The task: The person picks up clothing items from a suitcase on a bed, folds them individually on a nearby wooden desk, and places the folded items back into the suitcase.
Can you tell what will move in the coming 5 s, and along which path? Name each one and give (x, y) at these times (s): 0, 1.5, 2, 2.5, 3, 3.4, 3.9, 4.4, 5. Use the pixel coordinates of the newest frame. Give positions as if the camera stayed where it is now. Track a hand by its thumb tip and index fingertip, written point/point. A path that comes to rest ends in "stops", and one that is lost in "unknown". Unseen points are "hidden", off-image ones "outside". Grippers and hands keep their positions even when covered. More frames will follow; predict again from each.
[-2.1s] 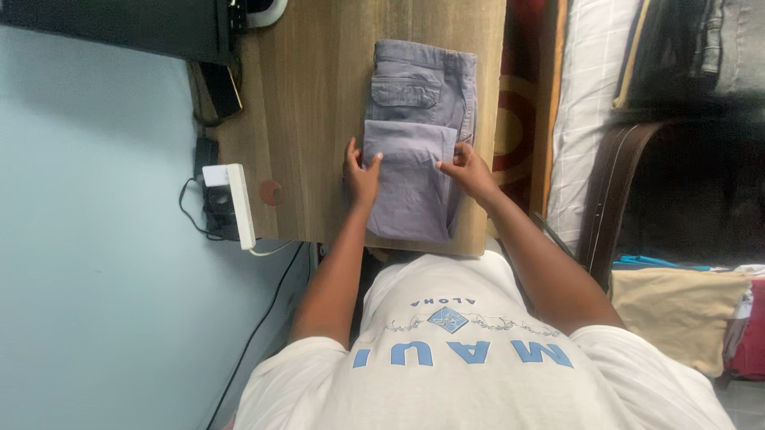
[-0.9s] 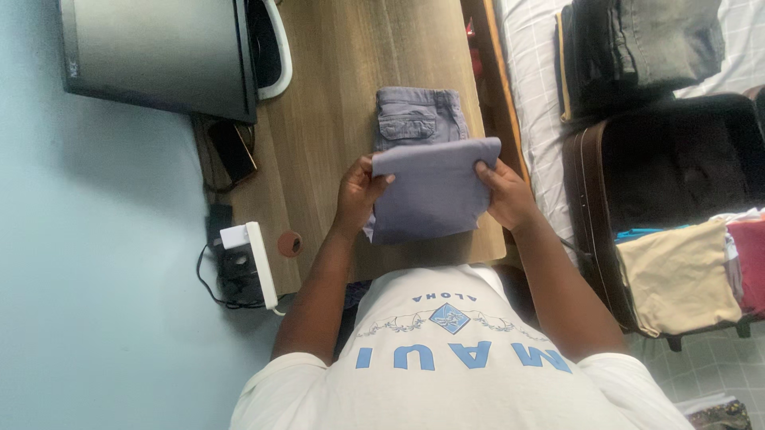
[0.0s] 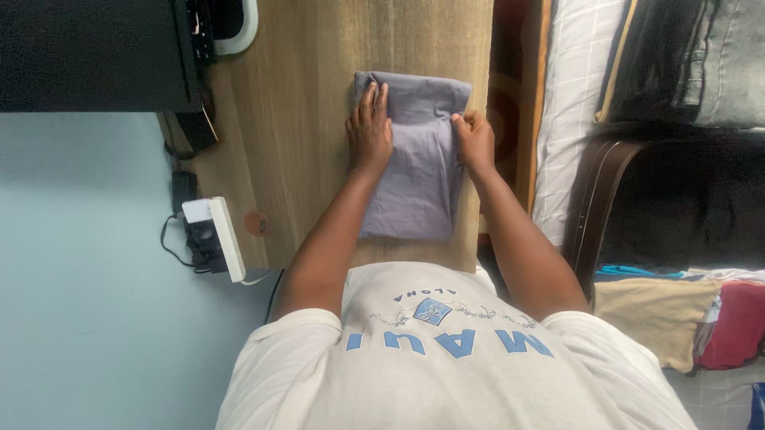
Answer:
lavender-gray trousers: (414, 155) (418, 190) (423, 196) (441, 237) (565, 330) (664, 318) outside outside (756, 2)
left hand: (391, 122)/(385, 86) (385, 239)/(383, 217) (381, 159)/(353, 142) (428, 216)/(431, 205) (553, 337)/(563, 321) (649, 305)/(667, 290) outside (700, 131)/(723, 126) outside
right hand: (455, 114)/(462, 116) (405, 263)/(426, 245) (456, 251)/(491, 237) (500, 290)/(541, 262) (655, 402)/(657, 378) outside outside outside (731, 128)/(715, 133)

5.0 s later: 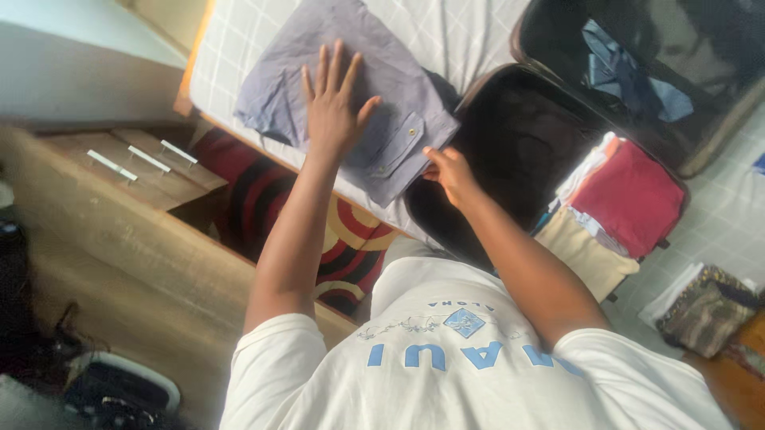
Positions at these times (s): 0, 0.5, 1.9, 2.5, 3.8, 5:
lavender-gray trousers: (347, 102) (347, 95) (384, 137) stops
beige button-up shirt: (588, 257) (588, 257) (613, 313) (641, 414) outside outside
left hand: (376, 98)/(352, 53) (415, 138)/(400, 94) (576, 307)/(576, 308) outside/(609, 429) outside outside
right hand: (429, 150)/(428, 156) (458, 228)/(454, 229) (630, 337)/(636, 315) outside/(663, 403) outside outside

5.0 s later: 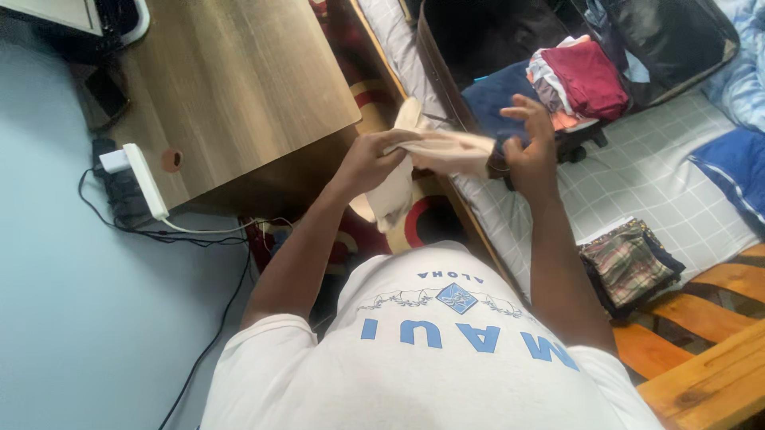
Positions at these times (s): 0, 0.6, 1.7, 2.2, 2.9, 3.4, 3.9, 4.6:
beige button-up shirt: (412, 158) (339, 166) (414, 149) (438, 111) outside (228, 32) (232, 22) (245, 39)
left hand: (407, 152)/(420, 136) (298, 116)/(302, 103) (333, 109)/(341, 98) (404, 12)/(411, 4) (164, 88)/(163, 72) (207, 167)/(214, 164) (205, 108)/(205, 109) (160, 14)/(156, 18)
right hand: (508, 136)/(503, 112) (357, 132)/(362, 135) (499, 195)/(492, 189) (470, 131)/(461, 119) (321, 21)/(313, 19) (330, 113)/(326, 111) (277, 25)/(274, 26) outside

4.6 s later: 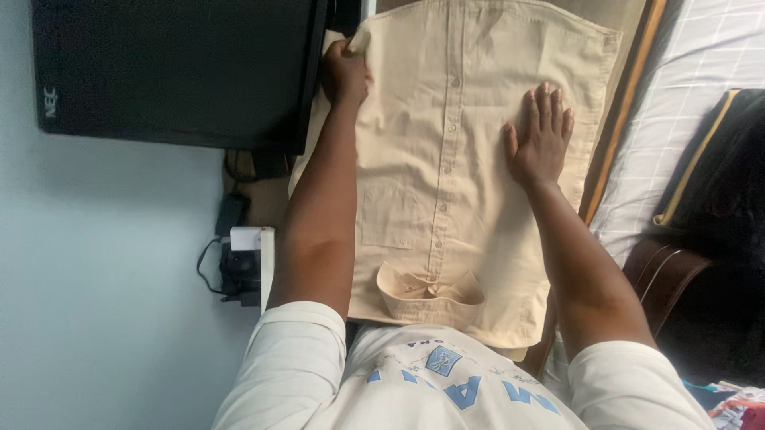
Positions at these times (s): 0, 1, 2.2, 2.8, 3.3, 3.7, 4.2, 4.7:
beige button-up shirt: (448, 161) (447, 177) (465, 227) (456, 240) (438, 235) (438, 226) (437, 206) (439, 225)
left hand: (356, 46)/(347, 39) (417, 278)/(414, 248) (496, 353)/(525, 334) (506, 331)/(528, 317) (506, 340)/(512, 331) (500, 363)/(512, 343) (491, 358)/(520, 338) (506, 363)/(523, 343)
right hand: (507, 126)/(532, 91) (477, 222)/(501, 190) (606, 316)/(575, 285) (693, 336)/(684, 299) (478, 258)/(500, 221) (520, 334)/(521, 324) (554, 258)/(558, 245) (565, 269)/(575, 260)

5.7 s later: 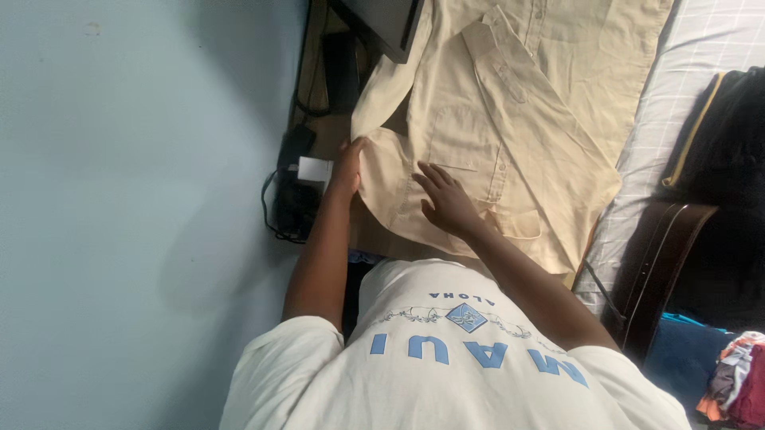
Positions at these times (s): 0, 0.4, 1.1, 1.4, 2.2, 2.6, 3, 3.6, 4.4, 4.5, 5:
beige button-up shirt: (508, 125) (508, 119) (512, 132) (510, 132) (527, 127) (530, 115) (514, 119) (515, 119) (525, 118) (526, 118) (508, 158)
left hand: (364, 139)/(364, 133) (361, 158)/(366, 149) (419, 196)/(419, 174) (384, 192)/(379, 186) (422, 169)/(431, 136) (389, 157)/(400, 156) (401, 142)/(399, 136) (398, 131)/(395, 124) (423, 225)/(418, 192) (421, 236)/(413, 197) (378, 257)/(394, 238)
right hand: (429, 201)/(418, 175) (422, 183)/(413, 167) (422, 128)/(422, 129) (542, 147)/(531, 119) (584, 165)/(563, 144) (608, 133)/(600, 119) (568, 105)/(569, 102) (417, 200)/(407, 204) (541, 249)/(559, 227) (532, 269)/(558, 239) (557, 300)/(554, 285)

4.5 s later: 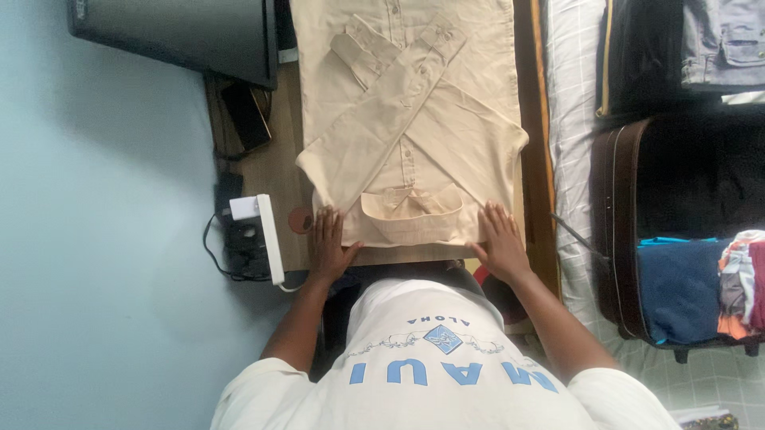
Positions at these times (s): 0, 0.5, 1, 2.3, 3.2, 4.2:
beige button-up shirt: (409, 107) (414, 147) (409, 190) (408, 144) (412, 168) (410, 170)
left hand: (362, 244)/(340, 211) (336, 275)/(345, 253) (309, 296)/(315, 278) (310, 162)/(315, 162) (313, 239)/(320, 242) (384, 244)/(384, 215)
right hand: (469, 242)/(481, 207) (514, 264)/(504, 251) (514, 294)/(510, 280) (501, 139)/(504, 144) (517, 231)/(510, 229) (449, 236)/(443, 211)

